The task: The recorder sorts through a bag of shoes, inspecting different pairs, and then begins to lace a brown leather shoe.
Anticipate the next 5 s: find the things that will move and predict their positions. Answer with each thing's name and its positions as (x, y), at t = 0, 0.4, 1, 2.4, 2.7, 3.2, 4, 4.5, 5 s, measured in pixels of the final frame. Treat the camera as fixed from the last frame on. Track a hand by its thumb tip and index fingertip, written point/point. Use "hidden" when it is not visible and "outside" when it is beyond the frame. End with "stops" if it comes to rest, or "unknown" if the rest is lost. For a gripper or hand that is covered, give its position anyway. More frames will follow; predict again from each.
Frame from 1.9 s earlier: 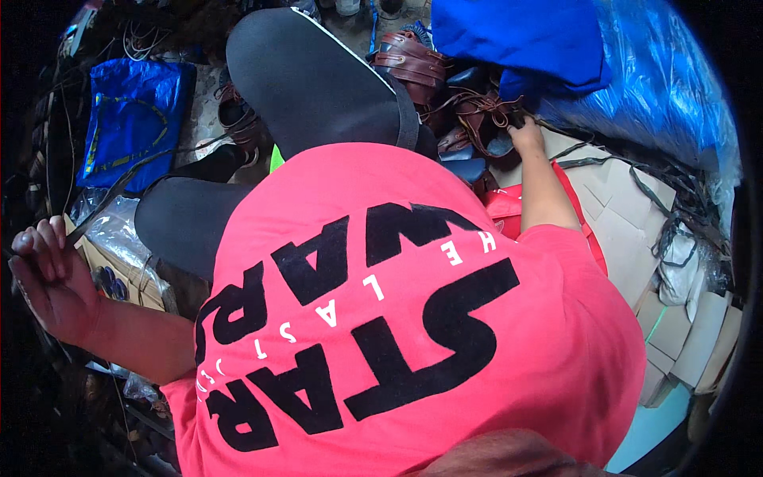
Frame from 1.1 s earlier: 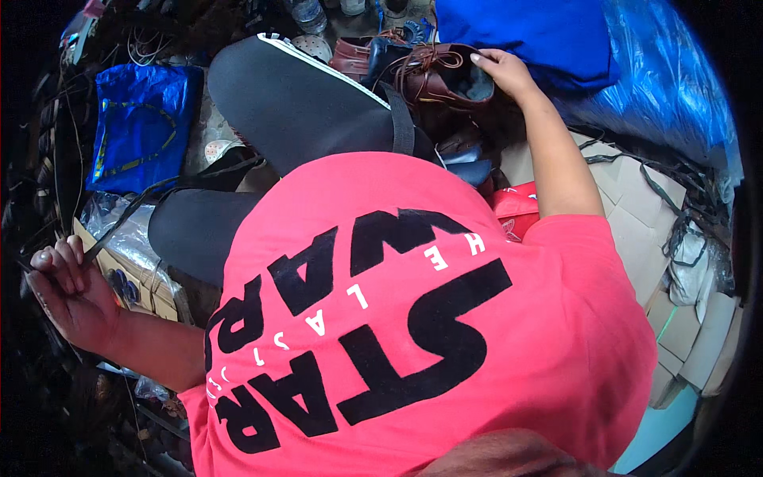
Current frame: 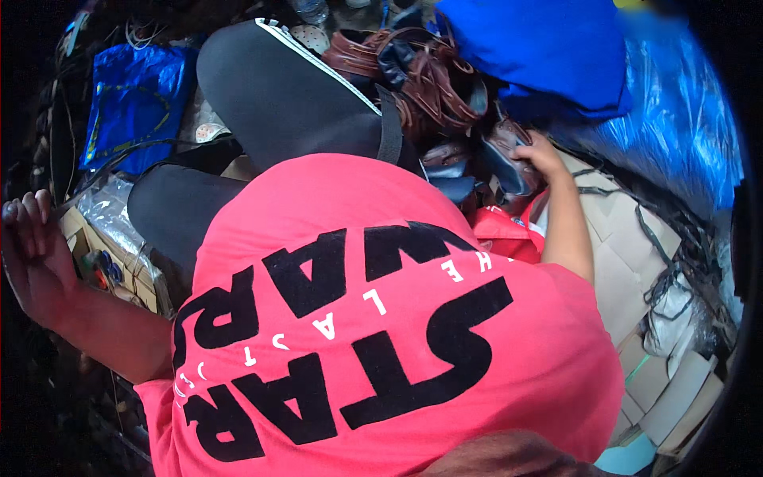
long gray plastic tying strip: (101, 176) (114, 163) (93, 212) (116, 234) (117, 234) (121, 234) (122, 236) (151, 166) (126, 120)
brown and navy laced shoe uppers: (505, 161) (524, 165) (512, 153) (200, 101) (210, 101) (220, 95) (190, 81) (172, 77) (172, 77)
right hand: (513, 155)/(511, 140) (571, 171)/(538, 140) (548, 164)/(540, 133) (245, 115)/(217, 89) (240, 110)/(239, 95) (263, 113)/(252, 109) (215, 74)/(212, 79) outside (445, 93)/(478, 76)

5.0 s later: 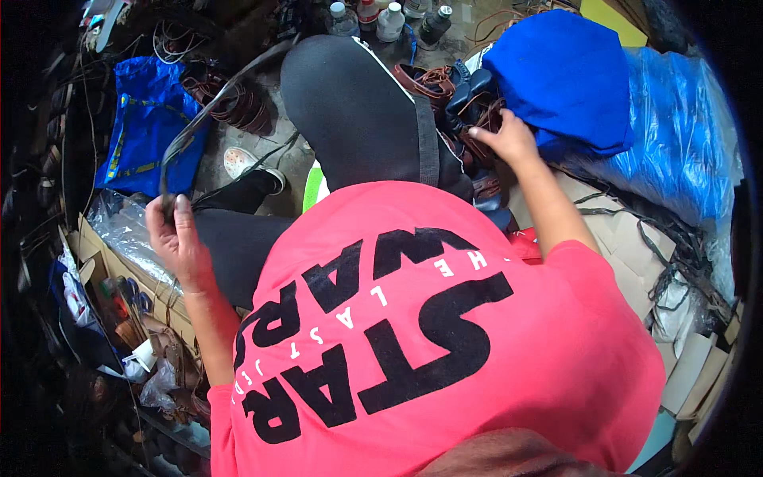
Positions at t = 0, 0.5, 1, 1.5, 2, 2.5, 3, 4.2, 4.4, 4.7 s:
long gray plastic tying strip: (181, 141) (310, 197) (310, 197) (310, 197) (310, 197) (310, 197) (310, 197) (370, 169) (376, 166) (331, 190)
brown and navy laced shoe uppers: (475, 113) (546, 117) (532, 69) (236, 86) (318, 67) (321, 50) (308, 66) (242, 157) stops
brown and navy laced shoe uppers: (427, 81) (427, 81) (427, 81) (427, 81) (419, 78) (516, 46) (522, 40) (190, 165) (194, 163) (197, 169)
left hand: (182, 198)/(182, 200) (351, 195)/(339, 127) (449, 152)/(423, 70) (261, 107)/(226, 72) (309, 167)/(299, 122) (315, 158)/(296, 125) (322, 176)/(304, 145) (328, 169)/(312, 149) (351, 201)/(345, 193) (306, 232)/(310, 232)
right hand: (478, 132)/(504, 116) (575, 100)/(558, 94) (514, 18)/outside (489, 85)/(479, 94) (390, 110)/(388, 80) (568, 38)/(531, 23) (611, 47)/(562, 23) (351, 112)/(346, 42) (349, 112)/(335, 46) (366, 128)/(357, 84)

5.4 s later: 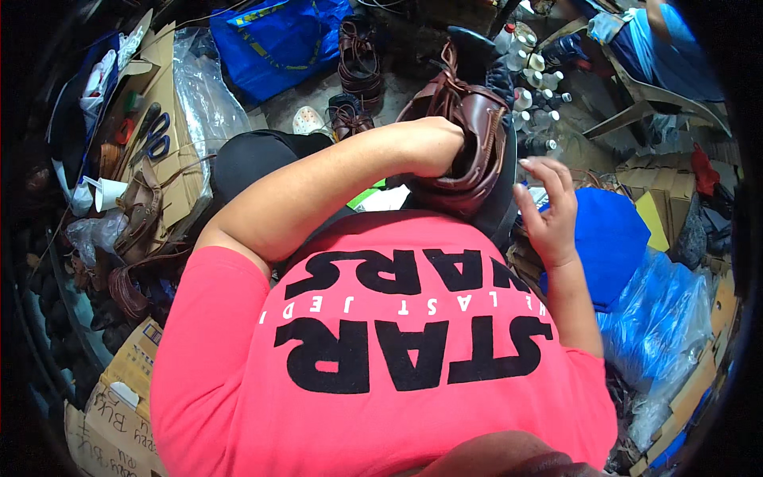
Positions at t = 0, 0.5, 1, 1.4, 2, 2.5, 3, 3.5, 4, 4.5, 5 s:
long gray plastic tying strip: (393, 181) hidden hidden hidden (470, 190) (473, 186) (315, 190) (288, 92) (365, 127) (357, 116) (296, 94)
brown and navy laced shoe uppers: (463, 131) (461, 133) (416, 149) (397, 160) (387, 164) (360, 184) (304, 264) (354, 78) (378, 65) stops
left hand: (447, 164)/(449, 159) (435, 186)/(446, 169) (427, 191)/(427, 192) (418, 201)/(426, 197) (397, 203)/(410, 175) (364, 202)/(378, 189) (274, 191)/(268, 198) (226, 103)/(216, 119) (327, 133)/(314, 134) (323, 113)/(314, 114) (250, 75)/(250, 83)
right hand: (512, 194)/(518, 171) (466, 178)/(455, 164) (434, 194)/(422, 175) (440, 186)/(435, 184) (496, 185)/(491, 152) (525, 194)/(532, 206) (553, 154)/(557, 161) (485, 12)/(495, 12) (479, 97)/(485, 95) (445, 84)/(445, 86) (446, 120)/(447, 115)

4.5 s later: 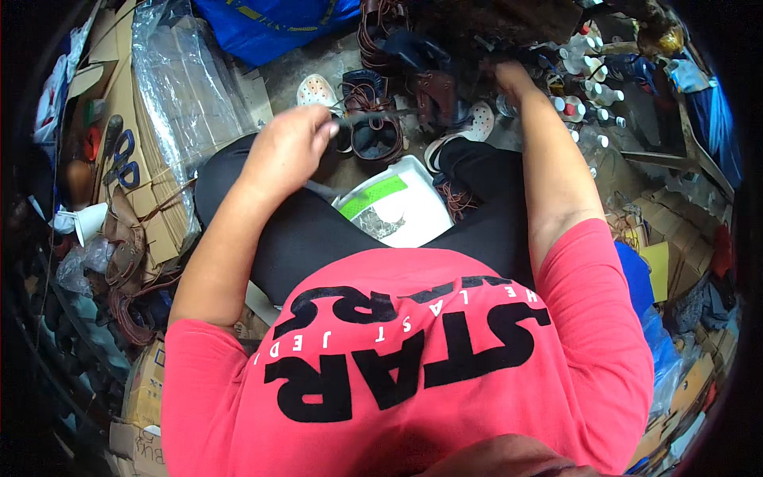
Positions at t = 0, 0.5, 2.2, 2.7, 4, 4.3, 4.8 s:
long gray plastic tying strip: (376, 114) (295, 73) hidden hidden hidden hidden hidden
brown and navy laced shoe uppers: (429, 83) (419, 81) (430, 65) stops
left hand: (331, 126)/(318, 124) (228, 67)/(228, 77) (360, 80)/(349, 78) (373, 76)/(361, 72) (376, 76)/(362, 69) (361, 73)/(350, 69) (304, 62)/(294, 64)
right hand: (486, 71)/(485, 70) (476, 102)/(477, 94) (491, 118)/(494, 115) (492, 107)/(496, 107) (498, 99)/(502, 97) (497, 97)/(505, 98) (487, 105)/(493, 102)

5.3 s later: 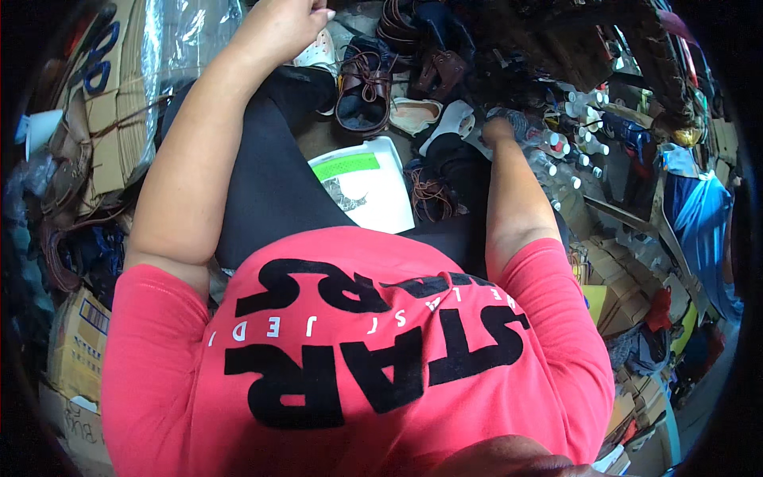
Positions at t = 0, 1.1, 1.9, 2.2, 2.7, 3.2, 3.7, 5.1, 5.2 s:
long gray plastic tying strip: (352, 31) (354, 31) (360, 32) (363, 31) (375, 42) (366, 49) (371, 45) (336, 114) (387, 154)
left hand: (328, 11)/(315, 10) (333, 13)/(316, 15) (333, 15)/(314, 18) (341, 14)/(327, 15) (346, 20)/(331, 21) (345, 18)/(328, 21) (342, 30)/(324, 32) (269, 135)/(251, 137) (345, 169)/(322, 161)
right hand: (485, 130)/(487, 131) (474, 110)/(476, 113) (466, 111)/(466, 111) (466, 112)/(468, 110) (449, 105)/(448, 106) (470, 99)/(481, 94) (455, 118)/(461, 113) (470, 253)/(469, 251) (502, 249)/(504, 236)

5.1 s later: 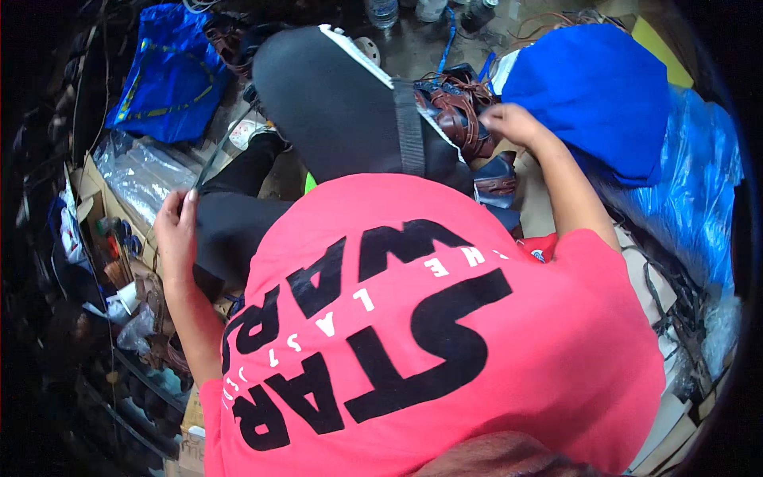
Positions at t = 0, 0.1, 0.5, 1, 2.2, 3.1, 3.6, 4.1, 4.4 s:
long gray plastic tying strip: (217, 151) (224, 141) (209, 68) (285, 46) (274, 97) (252, 109) (177, 155) stops
brown and navy laced shoe uppers: (280, 112) (280, 112) (280, 112) (274, 108) (243, 172) (215, 198) (186, 118) (171, 140) (171, 140)
left hand: (192, 191)/(194, 199) (204, 170)/(204, 177) (197, 67)/(202, 76) (314, 113)/(304, 117) (292, 167)/(296, 148) (297, 175)/(294, 183) (169, 165)/(186, 188) stops
right hand: (480, 119)/(484, 119) (435, 78)/(431, 69) (238, 60)/(225, 51) outside (316, 140)/(303, 146) (294, 116)/(296, 120) (276, 93)/(261, 59) (296, 75)/(298, 72) (301, 63)/(308, 28)

